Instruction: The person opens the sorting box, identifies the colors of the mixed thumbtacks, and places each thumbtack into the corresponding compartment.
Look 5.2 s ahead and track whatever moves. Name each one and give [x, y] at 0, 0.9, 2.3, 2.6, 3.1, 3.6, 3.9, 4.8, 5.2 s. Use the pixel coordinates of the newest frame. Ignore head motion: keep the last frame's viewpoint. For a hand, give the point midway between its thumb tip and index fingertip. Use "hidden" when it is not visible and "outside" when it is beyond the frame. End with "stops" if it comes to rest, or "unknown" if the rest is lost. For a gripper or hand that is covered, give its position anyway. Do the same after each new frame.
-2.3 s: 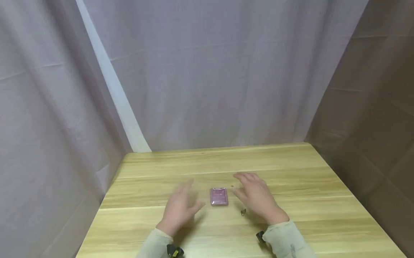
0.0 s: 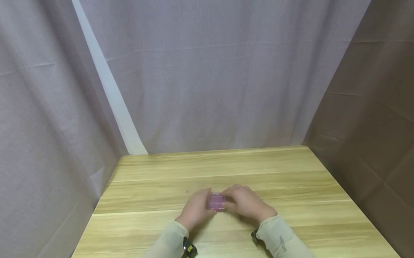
left hand: [220, 199] [220, 199] [219, 199] [220, 199] [220, 199] [216, 195] [211, 194] [198, 197] [198, 198]
right hand: [228, 199] [227, 187] [228, 188] [228, 188] [228, 188] [232, 188] [233, 189] [245, 193] [250, 197]

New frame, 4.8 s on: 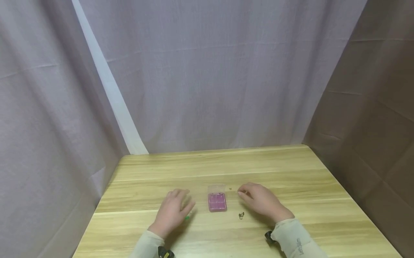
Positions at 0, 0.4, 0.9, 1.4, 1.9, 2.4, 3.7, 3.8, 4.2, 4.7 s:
dark thumbtack: [243, 213] [243, 213] [243, 213] [243, 213] [242, 212] [236, 205] [222, 203] stops
right hand: [244, 192] [249, 196] [250, 209] [249, 211] [250, 212] [243, 204] [229, 201] stops

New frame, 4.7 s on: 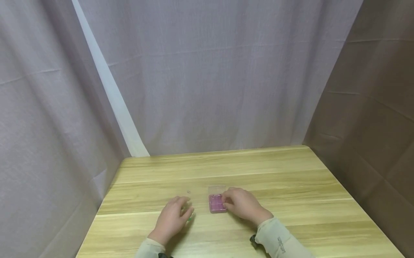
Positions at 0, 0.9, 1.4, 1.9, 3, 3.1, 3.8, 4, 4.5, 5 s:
dark thumbtack: [243, 216] [243, 216] [243, 216] [243, 215] [237, 207] [235, 206] [223, 205] stops
left hand: [199, 203] [196, 201] stops
right hand: [230, 203] [245, 200] [250, 209] [249, 214] [245, 208] [242, 207] [231, 206] stops

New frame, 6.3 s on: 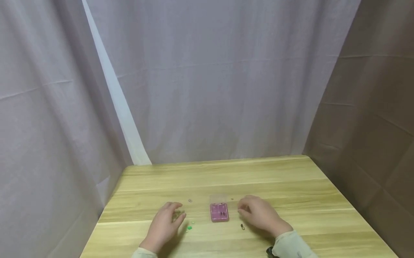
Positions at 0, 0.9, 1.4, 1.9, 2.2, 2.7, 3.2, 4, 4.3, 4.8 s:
dark thumbtack: [242, 225] [242, 225] [242, 225] [239, 224] [238, 224] [240, 224] [237, 220] [227, 214] [224, 213] [222, 214]
right hand: [245, 209] [253, 211] [249, 218] [245, 223] [244, 223] [247, 225] [244, 219] [233, 214] stops

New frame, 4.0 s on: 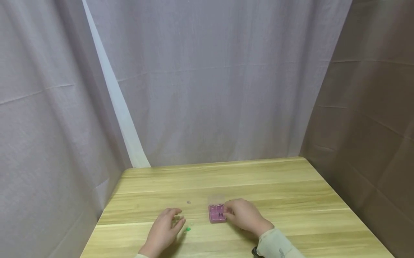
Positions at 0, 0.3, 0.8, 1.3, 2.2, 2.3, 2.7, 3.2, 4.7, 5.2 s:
dark thumbtack: [241, 229] [241, 229] [241, 229] [241, 229] [241, 229] [241, 229] [241, 228] [240, 226] [220, 213] [220, 216]
right hand: [231, 214] [229, 214] [228, 214] [228, 214] [244, 218] [246, 220] [248, 227] [247, 226] [228, 212] [236, 207]

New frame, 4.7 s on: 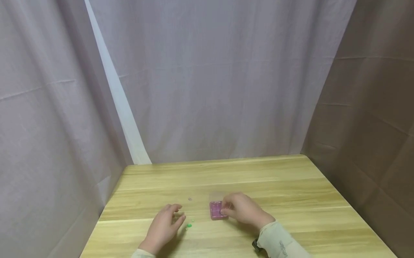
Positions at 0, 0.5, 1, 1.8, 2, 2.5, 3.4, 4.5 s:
green thumbtack: [190, 225] [190, 225] [190, 224] [191, 218] [195, 214] [208, 210] [213, 211] [213, 211]
green thumbtack: [188, 226] [188, 226] hidden hidden hidden hidden hidden [193, 219]
left hand: [191, 211] [195, 215] [198, 224] [198, 220] [201, 216] [214, 211] [207, 208] [200, 219]
right hand: [229, 209] [237, 205] stops

